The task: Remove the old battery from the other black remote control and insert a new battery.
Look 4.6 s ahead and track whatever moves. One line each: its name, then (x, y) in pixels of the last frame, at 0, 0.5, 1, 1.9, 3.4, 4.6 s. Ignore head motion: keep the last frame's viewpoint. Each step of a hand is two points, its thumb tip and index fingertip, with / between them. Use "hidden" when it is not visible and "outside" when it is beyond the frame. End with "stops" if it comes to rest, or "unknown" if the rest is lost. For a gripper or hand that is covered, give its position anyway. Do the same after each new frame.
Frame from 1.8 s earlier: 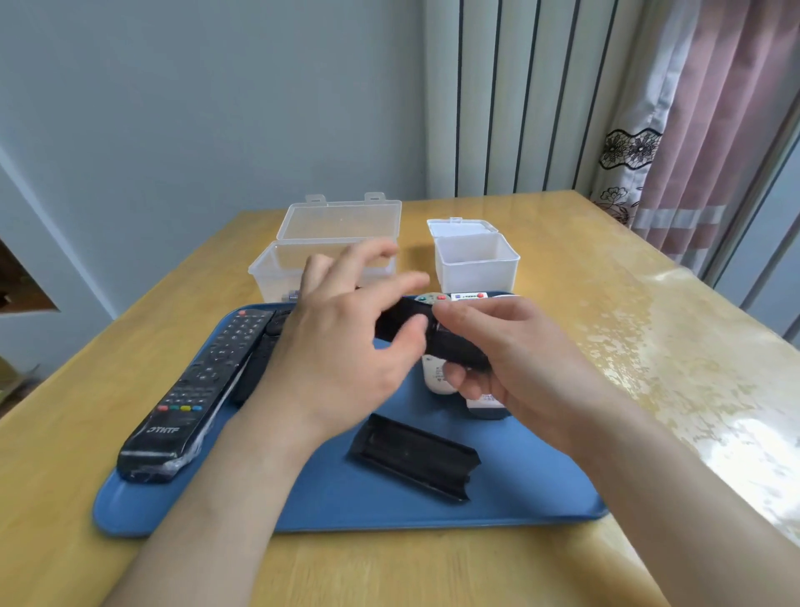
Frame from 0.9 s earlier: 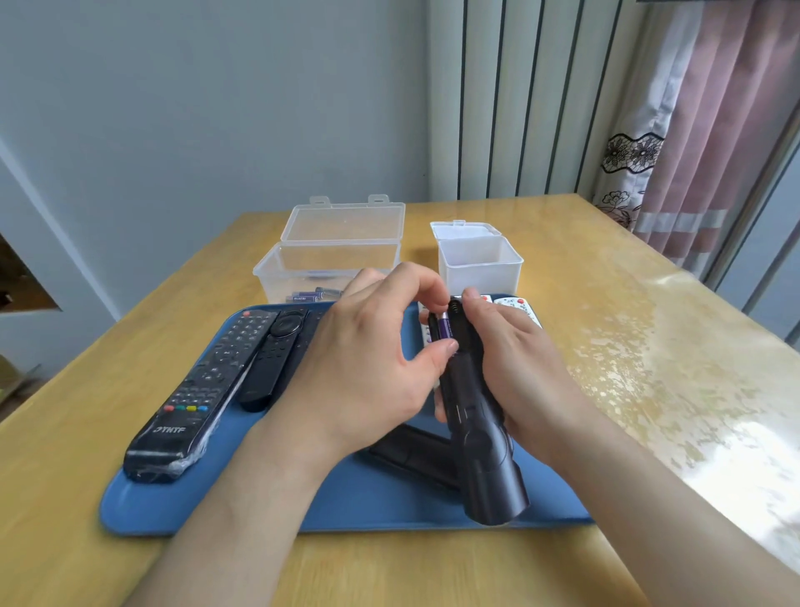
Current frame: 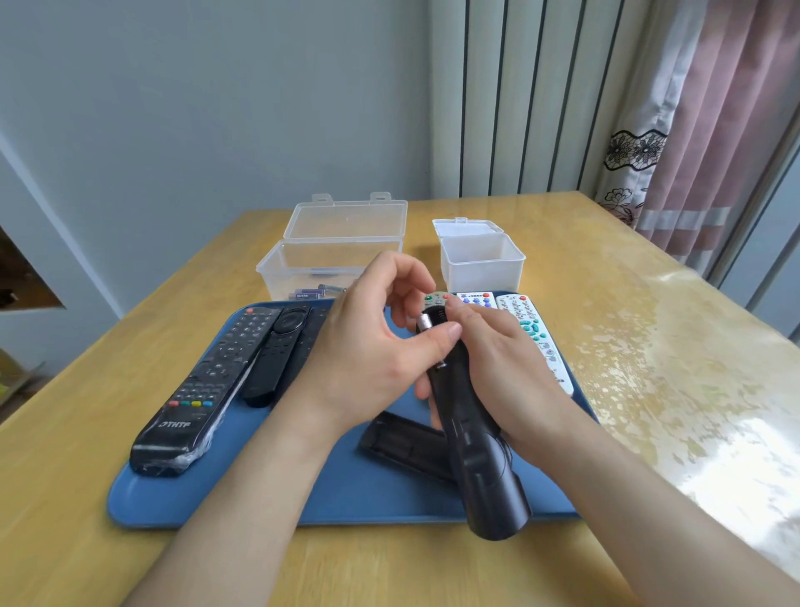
rounded black remote control: (471, 423) (461, 397) (501, 355) (445, 239) (464, 297) (466, 369)
purple battery: (431, 335) (431, 308) (428, 281) hidden hidden hidden
purple and silver battery: hidden hidden hidden hidden (398, 256) (424, 286)
left hand: (456, 326)/(436, 291) (446, 313)/(436, 290) (435, 263)/(463, 255) (358, 238)/(375, 237) (398, 253)/(407, 238) (442, 291)/(430, 287)
right hand: (449, 297)/(419, 344) (433, 300)/(412, 331) (454, 285)/(428, 293) (404, 223)/(393, 218) (394, 252)/(399, 233) (480, 233)/(394, 271)

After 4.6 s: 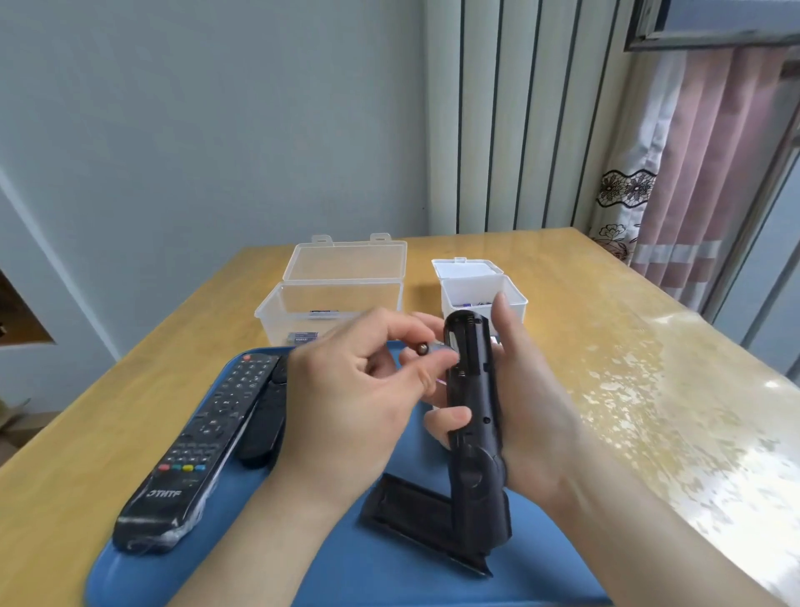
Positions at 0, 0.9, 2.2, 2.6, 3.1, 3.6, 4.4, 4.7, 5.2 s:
rounded black remote control: (475, 432) (478, 425) (446, 447) (455, 433) (475, 422) (465, 421) (467, 436) (461, 424) (493, 407)
purple and silver battery: (431, 349) (474, 370) (437, 353) (443, 346) (450, 338) (466, 340) (448, 353) (455, 334) (489, 338)
purple and silver battery: hidden (426, 394) (369, 344) (351, 350) (359, 352) (397, 335) (435, 350) (440, 334) (475, 339)
left hand: (449, 353)/(438, 352) (479, 386)/(472, 353) (449, 369)/(439, 308) (413, 340)/(417, 331) (384, 356)/(401, 321) (421, 329)/(400, 286) (429, 340)/(430, 322) (425, 339)/(441, 324) (431, 480)/(416, 438)
right hand: (486, 290)/(398, 325) (489, 298)/(421, 320) (437, 307)/(380, 351) (401, 351)/(382, 366) (441, 340)/(413, 355) (409, 354)/(410, 337) (463, 293)/(399, 371) (429, 341)/(405, 342) (468, 346)/(445, 334)

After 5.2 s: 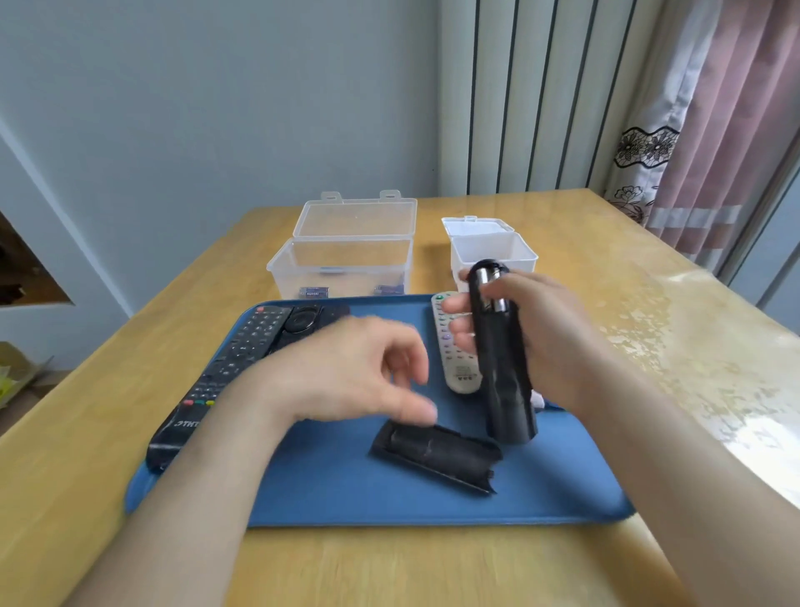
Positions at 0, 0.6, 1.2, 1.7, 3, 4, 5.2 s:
rounded black remote control: (500, 353) (500, 382) (478, 392) (441, 289) (479, 295) (462, 279) (432, 291)
long curved black battery cover: (438, 454) (431, 312) (411, 375) (333, 290) (480, 337) (470, 316) (437, 308)
purple and silver battery: (499, 287) (464, 301) (449, 326) (384, 285) hidden hidden hidden
purple and silver battery: (485, 288) (451, 298) (436, 331) (381, 297) hidden hidden hidden
left hand: (440, 415)/(425, 378) (389, 319)/(428, 295) (447, 297)/(438, 326) (309, 214)/(320, 248) (503, 404)/(481, 251) (497, 363)/(461, 256) (464, 386)/(436, 231)
right hand: (478, 294)/(455, 284) (446, 281)/(429, 319) (401, 362)/(395, 300) (472, 289)/(459, 293) (466, 286)/(447, 276) (452, 260)/(425, 267) (425, 296)/(404, 298)

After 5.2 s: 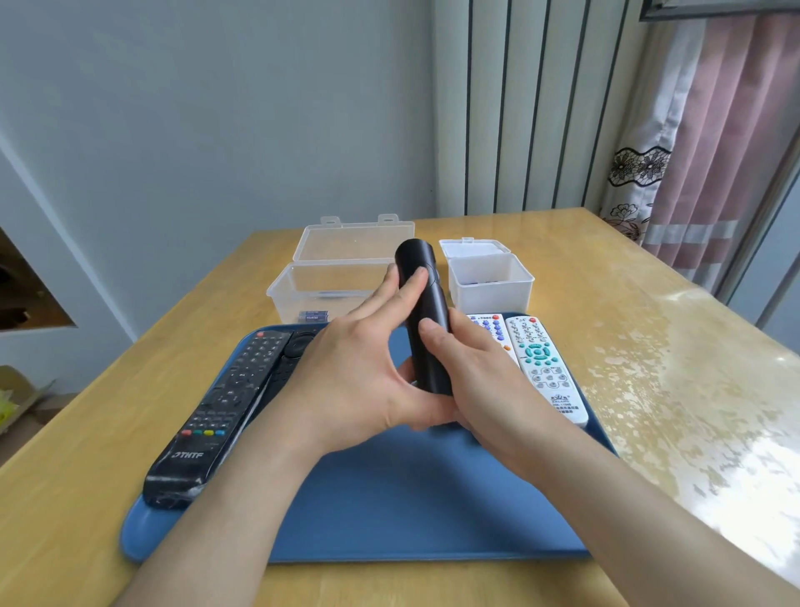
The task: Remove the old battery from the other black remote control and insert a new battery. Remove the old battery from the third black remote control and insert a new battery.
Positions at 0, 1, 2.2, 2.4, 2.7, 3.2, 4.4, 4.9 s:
rounded black remote control: (426, 319) (416, 374) (423, 411) stops
slim flat black remote control: (314, 380) (314, 380) (410, 299) (407, 311) (404, 309) (454, 287) (456, 292) (439, 286)
short flat black battery cover: hidden hidden (430, 357) (429, 362) (424, 364) (462, 336) (446, 498) (446, 498)
left hand: (460, 414)/(430, 259) (411, 369)/(413, 338) (404, 298)/(422, 321) (408, 286)/(411, 338) (400, 282)/(419, 322) (470, 361)/(460, 307) (448, 357)/(452, 361) (441, 344)/(445, 312)
right hand: (421, 323)/(400, 325) (420, 400)/(434, 357) (431, 300)/(390, 333) (424, 309)/(393, 339) (418, 322)/(386, 321) (465, 289)/(431, 297) (464, 329)/(430, 297) (454, 327)/(409, 288)

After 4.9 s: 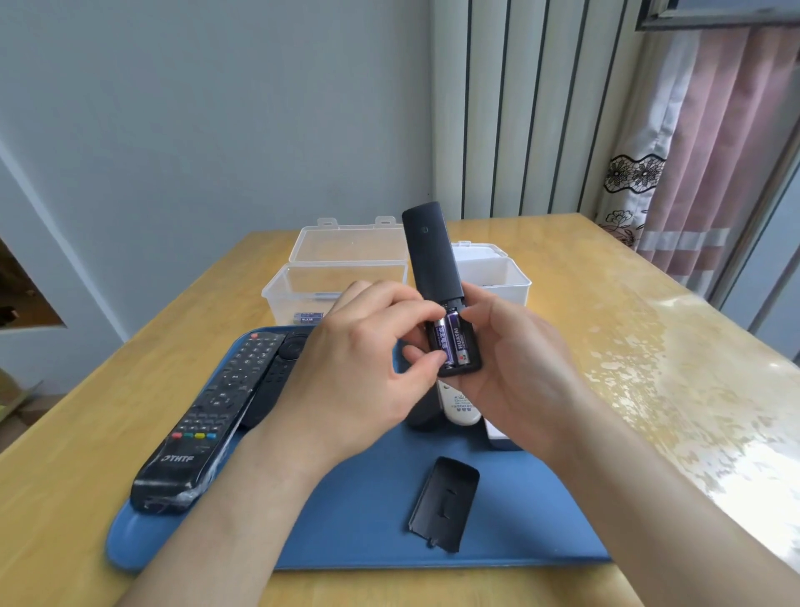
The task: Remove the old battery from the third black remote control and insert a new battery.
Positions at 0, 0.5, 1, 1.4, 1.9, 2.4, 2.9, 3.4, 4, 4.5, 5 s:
slim flat black remote control: (440, 287) (432, 298) (422, 306) (411, 327) (472, 374) (459, 389) (454, 399) (453, 391) (449, 397) (452, 389) (454, 384)
purple battery: (444, 340) (434, 343) (418, 336) hidden hidden hidden hidden hidden hidden (380, 337) (370, 358)
purple battery: (459, 338) (451, 347) (444, 362) (443, 332) (443, 297) (420, 315) (407, 315) (411, 309) (407, 313) (414, 309) (408, 319)
left hand: (439, 347)/(444, 314) (445, 358)/(436, 319) (437, 341)/(441, 287) (322, 298)/(376, 278) (427, 316)/(405, 315) (421, 324)/(399, 309) (422, 310)/(399, 305) (415, 314)/(401, 296) (411, 313)/(399, 301) (434, 313)/(416, 294) (420, 321)/(403, 317)
right hand: (452, 329)/(407, 290) (446, 325)/(406, 300) (431, 320)/(395, 304) (426, 324)/(419, 317) (444, 309)/(436, 323) (432, 324)/(419, 345) (419, 315)/(415, 351) (424, 329)/(416, 351) (422, 312)/(417, 354) (414, 319)/(411, 347) (398, 345)/(421, 350)

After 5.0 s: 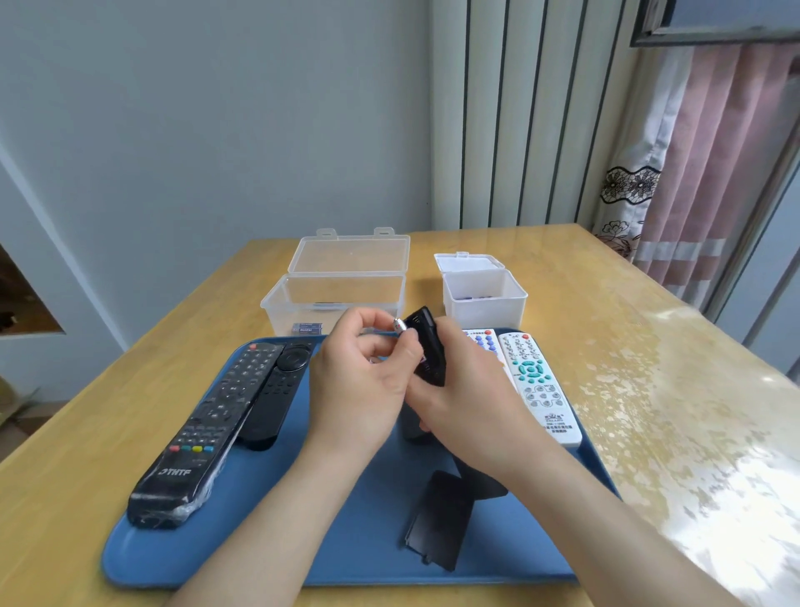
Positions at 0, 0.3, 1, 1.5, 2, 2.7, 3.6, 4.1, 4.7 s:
slim flat black remote control: (450, 398) (456, 397) (548, 272) (416, 278) (377, 300) (381, 299) (490, 344) (474, 394) (490, 386)
purple battery: (405, 333) (383, 336) hidden hidden hidden hidden hidden hidden hidden
purple and silver battery: hidden hidden hidden hidden hidden (295, 303) (430, 303) (428, 340) (430, 354)
purple and silver battery: hidden hidden hidden hidden hidden (305, 307) (430, 313) (415, 369) (372, 353)
left hand: (417, 335)/(400, 331) (370, 328)/(376, 332) (468, 259)/(501, 249) (320, 291)/(340, 305) (326, 306)/(329, 333) (294, 319)/(317, 310) (417, 300)/(431, 291) (414, 332)/(415, 335) (384, 336)/(390, 342)
right hand: (395, 358)/(418, 364) (422, 364)/(418, 349) (517, 254)/(509, 239) (383, 277)/(374, 271) (370, 312)/(370, 307) (373, 315)/(365, 305) (438, 295)/(437, 308) (418, 351)/(422, 349) (442, 341)/(446, 331)

